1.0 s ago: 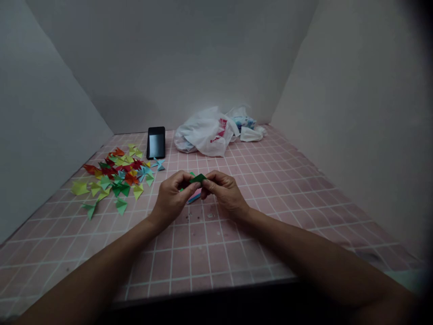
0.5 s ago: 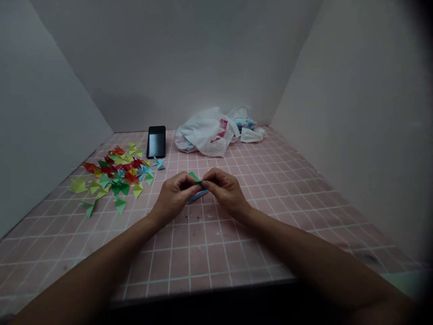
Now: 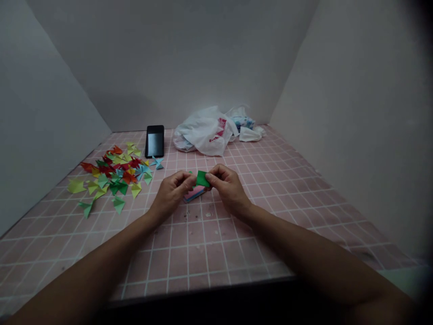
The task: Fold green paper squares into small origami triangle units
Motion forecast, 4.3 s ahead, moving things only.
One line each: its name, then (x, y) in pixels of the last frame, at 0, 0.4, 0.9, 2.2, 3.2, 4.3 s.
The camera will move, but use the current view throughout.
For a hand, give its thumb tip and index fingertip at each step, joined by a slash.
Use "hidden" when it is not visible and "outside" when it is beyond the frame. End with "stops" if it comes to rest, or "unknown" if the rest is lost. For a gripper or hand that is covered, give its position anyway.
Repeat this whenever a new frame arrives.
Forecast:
left hand: (197, 178)/(196, 184) (199, 182)/(194, 189) (198, 182)/(192, 190) (202, 186)/(193, 196) (197, 180)/(189, 183) (194, 180)/(189, 178)
right hand: (203, 175)/(209, 180) (199, 178)/(207, 184) (198, 180)/(206, 187) (200, 177)/(205, 186) (198, 179)/(201, 183) (198, 182)/(202, 187)

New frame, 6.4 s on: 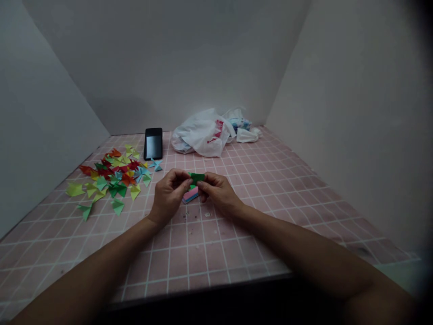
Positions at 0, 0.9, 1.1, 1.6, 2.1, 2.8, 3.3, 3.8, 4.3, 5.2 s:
green folded origami paper: (197, 178) (195, 180) (196, 180) (196, 185) (198, 191) (193, 180) (194, 182) (198, 181) (195, 185) (194, 193)
left hand: (193, 180)/(188, 178) (192, 179)/(186, 181) (192, 179)/(185, 180) (198, 183)/(194, 180) (201, 186)/(194, 190) (193, 179)/(188, 186) (197, 181)/(191, 187) (199, 184)/(191, 188) (194, 181)/(189, 188) (195, 183)/(192, 191)
right hand: (195, 183)/(199, 187) (194, 185)/(198, 190) (194, 185)/(198, 190) (195, 184)/(196, 189) (197, 183)/(204, 193) (197, 181)/(200, 186) (197, 182)/(201, 188) (194, 186)/(200, 189) (190, 190)/(194, 194) (194, 188)/(201, 195)

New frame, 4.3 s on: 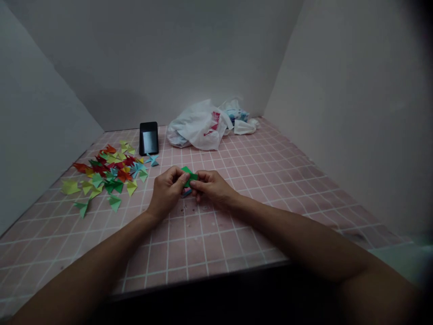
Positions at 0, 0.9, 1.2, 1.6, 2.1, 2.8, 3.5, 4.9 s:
right hand: (185, 183)/(190, 187) (190, 181)/(198, 188) (190, 180)/(197, 190) (193, 176)/(197, 186) (195, 168)/(199, 178) (193, 173)/(194, 172) (194, 175)/(196, 173) (194, 173)/(194, 178)

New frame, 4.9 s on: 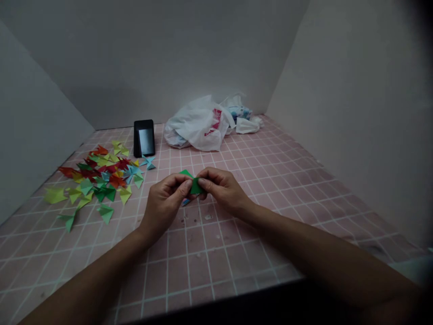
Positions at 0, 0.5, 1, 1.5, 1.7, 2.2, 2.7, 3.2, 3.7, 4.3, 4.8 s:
green folded origami paper: (196, 187) (197, 187) (196, 188) (196, 189) (196, 190) (196, 191) (197, 192) (198, 193) stops

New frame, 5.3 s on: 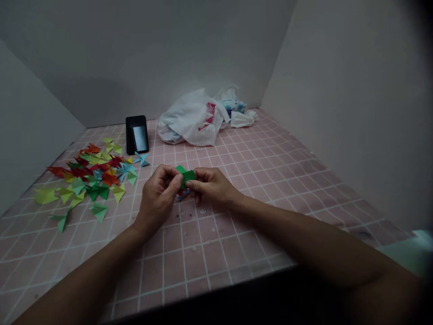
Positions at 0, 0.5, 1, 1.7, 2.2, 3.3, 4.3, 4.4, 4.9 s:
left hand: (184, 175)/(178, 178) (184, 175)/(178, 176) (185, 177)/(181, 184) (187, 177)/(181, 185) (184, 173)/(176, 185) (189, 178)/(184, 181) (186, 178)/(177, 172) (186, 178)/(177, 172) (182, 175)/(181, 167)
right hand: (181, 183)/(189, 186) (191, 173)/(196, 180) (185, 175)/(190, 179) (183, 179)/(191, 190) (182, 183)/(190, 191) (186, 177)/(193, 185) (190, 177)/(190, 171) (189, 178)/(189, 173) (186, 183)/(185, 176)

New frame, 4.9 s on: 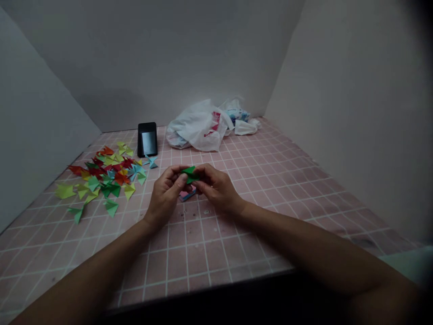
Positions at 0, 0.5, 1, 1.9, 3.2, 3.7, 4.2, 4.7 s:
left hand: (189, 175)/(187, 169) (191, 177)/(190, 168) (194, 179)/(188, 175) (194, 181)/(188, 177) (191, 176)/(184, 178) (192, 178)/(188, 182) (192, 177)/(185, 174) (192, 180)/(184, 177)
right hand: (191, 184)/(191, 177) (194, 177)/(196, 178) (190, 183)/(195, 177) (193, 177)/(197, 175) (193, 178)/(198, 180) (194, 176)/(199, 179) (200, 169)/(203, 174) (193, 178)/(198, 179)

